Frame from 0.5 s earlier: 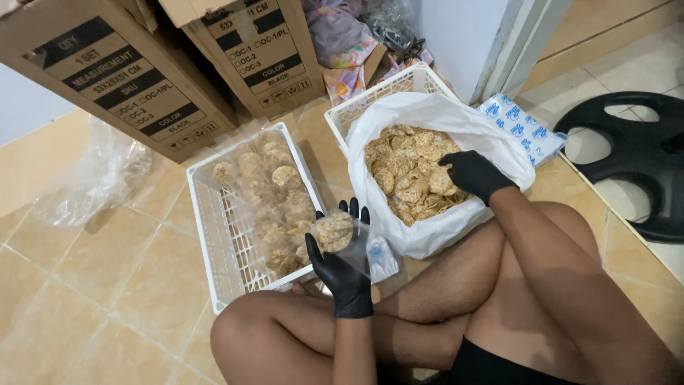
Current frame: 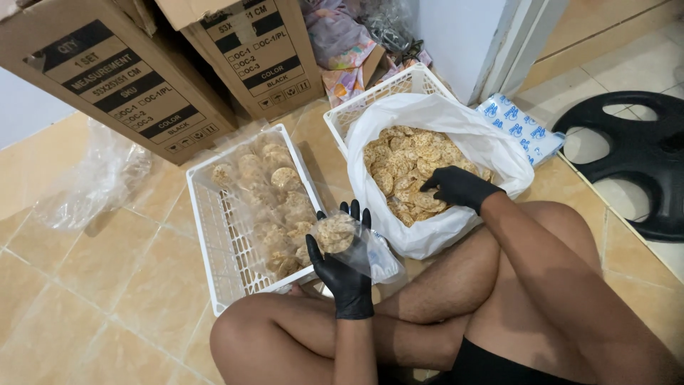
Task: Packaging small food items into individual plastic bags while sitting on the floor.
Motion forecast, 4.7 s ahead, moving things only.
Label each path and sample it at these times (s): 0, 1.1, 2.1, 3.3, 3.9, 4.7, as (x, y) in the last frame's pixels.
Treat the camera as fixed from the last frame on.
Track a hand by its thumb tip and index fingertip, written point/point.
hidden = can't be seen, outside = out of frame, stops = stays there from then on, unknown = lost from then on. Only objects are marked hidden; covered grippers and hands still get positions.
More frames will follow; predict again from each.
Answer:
small clear plastic bag of crackers: (338, 234) (346, 234) (351, 224) (368, 227) stops
round golden cracker: hidden (422, 204) (423, 184) (390, 231) (377, 242) (374, 235)
left hand: (310, 233)/(324, 211) (314, 231)/(330, 217) (320, 221)/(330, 212) (336, 222)/(359, 204) (330, 227)/(361, 207) (334, 222)/(364, 204)
right hand: (431, 196)/(421, 187) (426, 214)/(414, 202) (429, 189)/(432, 176) (399, 241)/(388, 240) (395, 247)/(384, 238) (393, 246)/(385, 237)

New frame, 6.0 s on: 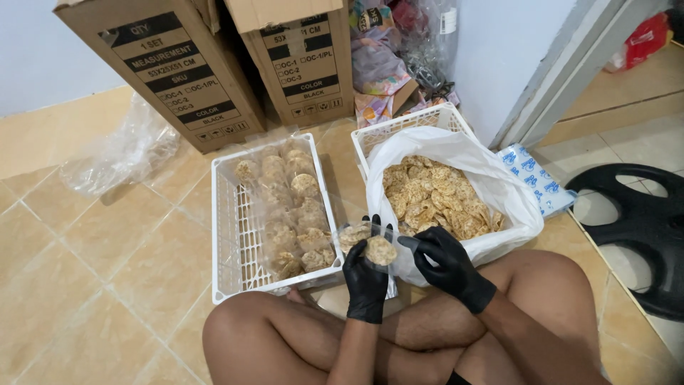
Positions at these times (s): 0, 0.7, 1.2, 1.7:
left hand: (364, 229)/(367, 224) (343, 235)/(349, 222) stops
right hand: (414, 246)/(408, 243) (441, 216)/(434, 212) (464, 210)/(469, 211) (469, 198)/(464, 184)

